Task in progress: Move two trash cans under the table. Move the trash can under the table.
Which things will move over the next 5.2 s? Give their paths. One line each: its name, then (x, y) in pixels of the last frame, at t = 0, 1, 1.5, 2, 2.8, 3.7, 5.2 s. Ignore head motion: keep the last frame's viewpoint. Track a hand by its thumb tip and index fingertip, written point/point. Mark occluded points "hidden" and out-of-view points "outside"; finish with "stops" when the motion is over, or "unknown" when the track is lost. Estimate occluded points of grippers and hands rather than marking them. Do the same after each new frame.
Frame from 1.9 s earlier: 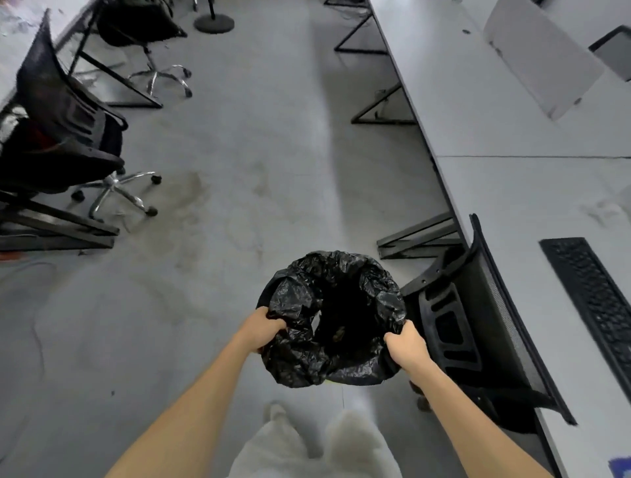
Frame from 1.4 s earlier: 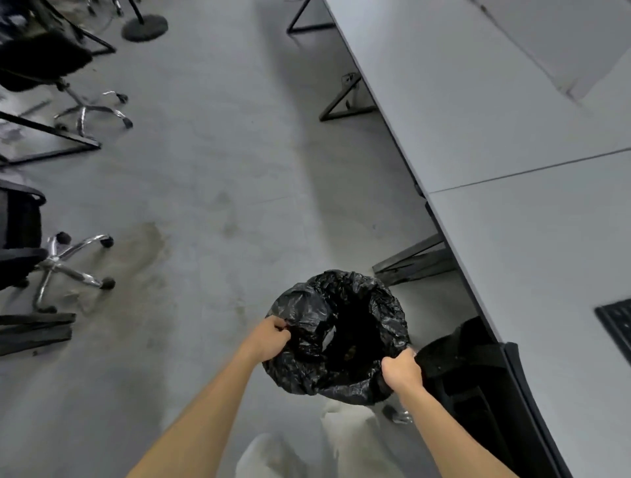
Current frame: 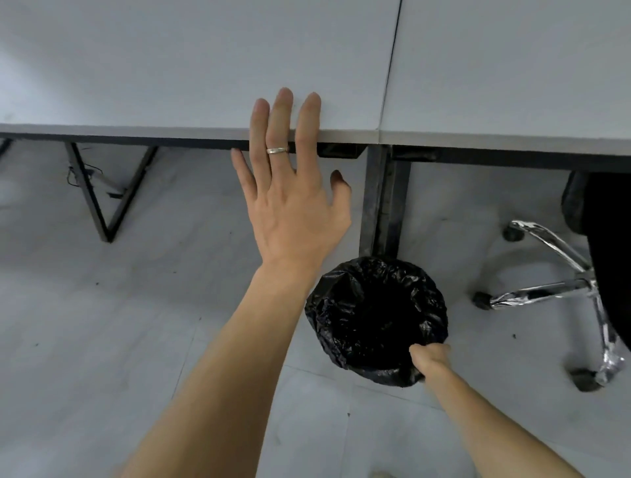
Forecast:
yellow trash can with black liner: (377, 319) (397, 332) stops
left hand: (330, 177)/(305, 101) (323, 204)/(302, 81) unknown
right hand: (410, 353)/(434, 352) (424, 366)/(424, 374) unknown

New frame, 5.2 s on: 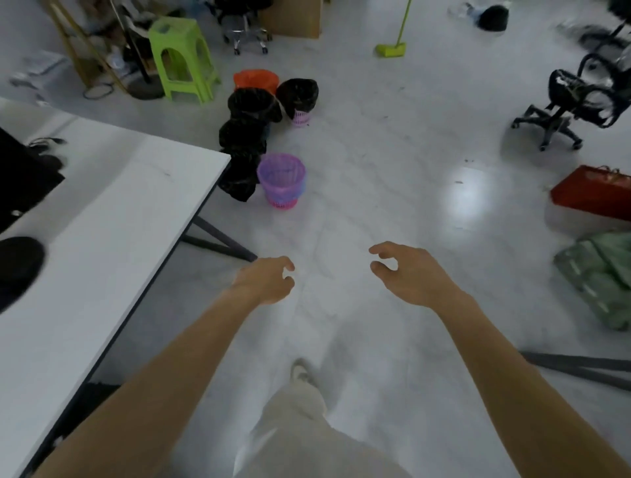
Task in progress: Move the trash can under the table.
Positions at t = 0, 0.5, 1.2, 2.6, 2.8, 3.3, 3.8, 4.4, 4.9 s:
pink trash can with blue liner: (282, 179) (282, 179) (282, 179) (288, 128) (284, 110) (307, 138) (336, 218) outside hidden
pale pink trash can with black liner: (240, 175) (240, 175) (240, 175) (239, 161) (249, 151) (344, 166) (490, 221) outside hidden
left hand: (289, 278)/(291, 268) (292, 149)/(292, 150) (263, 107)/(262, 114) (242, 158)/(245, 168) (265, 147)/(268, 156) (369, 161)/(371, 166) (517, 211)/(517, 214) outside unknown
right hand: (374, 263)/(369, 251) (347, 125)/(343, 123) (297, 85)/(297, 87) (279, 110)/(278, 113) (277, 90)/(270, 92) (305, 104)/(297, 108) (344, 159)/(341, 168) (284, 411)/(296, 391) unknown

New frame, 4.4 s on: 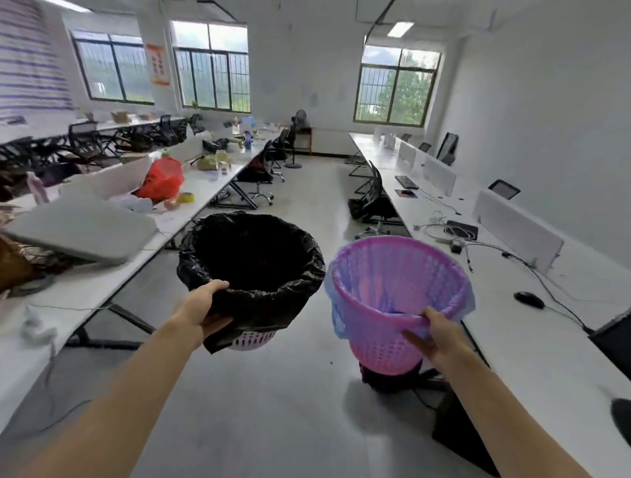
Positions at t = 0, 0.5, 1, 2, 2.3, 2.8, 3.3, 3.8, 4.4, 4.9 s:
pink trash can with blue liner: (397, 299) (368, 208) (370, 183) (345, 165) (344, 159) (338, 154) (341, 157) (344, 156) (350, 162) (349, 165)
pale pink trash can with black liner: (251, 277) (269, 186) (300, 160) (302, 146) (307, 142) (305, 139) (314, 139) (318, 140) (327, 142) (331, 148)
left hand: (231, 283)/(230, 289) (265, 188)/(264, 193) (291, 162)/(292, 165) (298, 145)/(295, 149) (300, 143)/(298, 145) (300, 140)/(299, 142) (309, 139)/(308, 141) (315, 139)/(313, 141) (325, 140)/(323, 142) (329, 146)/(328, 148)
right hand: (416, 311)/(416, 318) (373, 199)/(373, 199) (371, 173)/(370, 174) (345, 153)/(345, 153) (343, 148)/(344, 148) (336, 143)/(337, 143) (340, 145)/(340, 146) (342, 145)/(342, 145) (348, 150)/(348, 150) (348, 153)/(348, 154)

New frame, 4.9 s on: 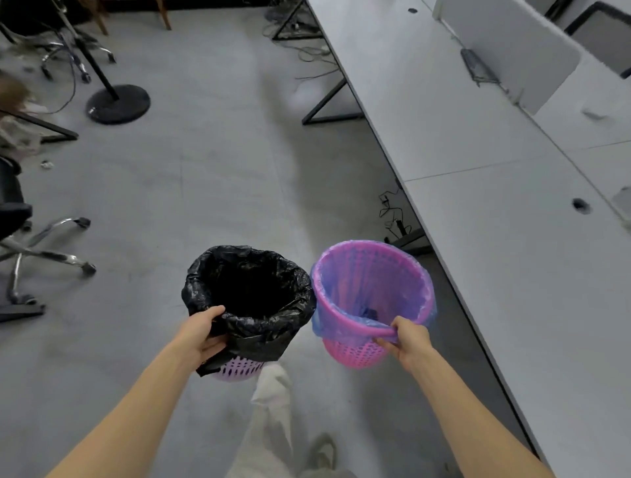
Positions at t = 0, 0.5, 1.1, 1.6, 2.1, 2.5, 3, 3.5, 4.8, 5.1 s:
pink trash can with blue liner: (373, 299) (349, 267) (351, 261) (341, 247) stops
pale pink trash can with black liner: (248, 307) (268, 237) (273, 253) (271, 189) (254, 102) (221, 48) outside outside outside outside
left hand: (229, 307)/(223, 315) (256, 246)/(251, 251) (259, 263)/(257, 266) (250, 188)/(243, 202) (215, 102)/(217, 109) (182, 43)/(182, 53) outside outside outside outside
right hand: (391, 332)/(389, 326) (355, 282)/(368, 285) (345, 282)/(359, 285) (312, 192)/(322, 205) (299, 106)/(303, 103) (261, 51)/(266, 50) outside outside outside outside

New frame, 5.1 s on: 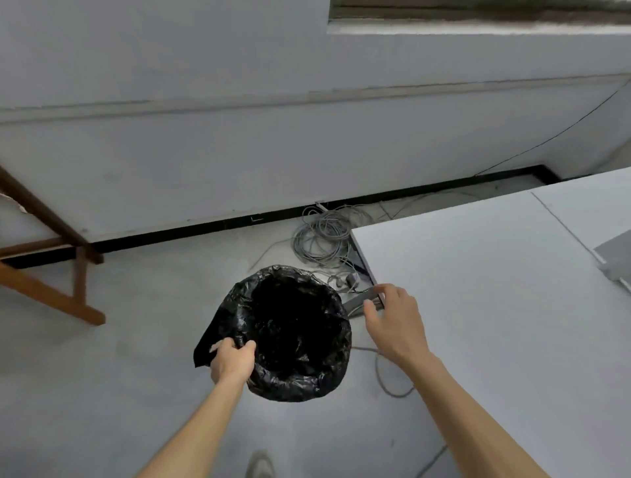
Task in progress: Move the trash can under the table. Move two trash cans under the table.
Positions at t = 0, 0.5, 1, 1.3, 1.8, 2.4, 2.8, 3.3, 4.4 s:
pale pink trash can with black liner: (282, 333) (297, 323) (301, 327) (297, 329) (295, 324) (295, 327) (295, 327) hidden hidden
left hand: (248, 343)/(243, 354) (282, 343)/(279, 345) (293, 349)/(287, 348) (292, 348)/(285, 351) (284, 351)/(278, 348) (296, 321)/(299, 316) (438, 286)/(441, 271) unknown
right hand: (367, 303)/(372, 292) (364, 268)/(366, 231) (359, 264)/(362, 229) (357, 263)/(362, 229) (365, 266)/(361, 231) (358, 277)/(363, 250) outside/(566, 439) unknown

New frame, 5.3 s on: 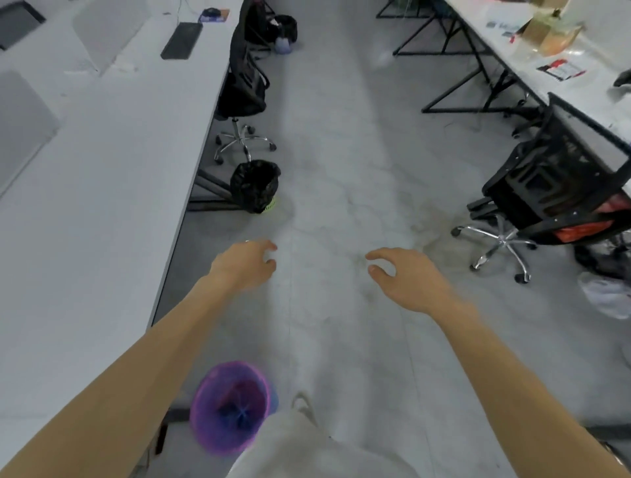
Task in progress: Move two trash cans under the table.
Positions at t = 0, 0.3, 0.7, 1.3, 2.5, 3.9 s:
left hand: (270, 259)/(275, 246) (306, 174)/(309, 170) (317, 100)/(318, 99) (301, 26)/(302, 28) outside outside
right hand: (370, 266)/(365, 256) (376, 169)/(373, 167) (373, 84)/(370, 86) (340, 16)/(339, 19) outside outside

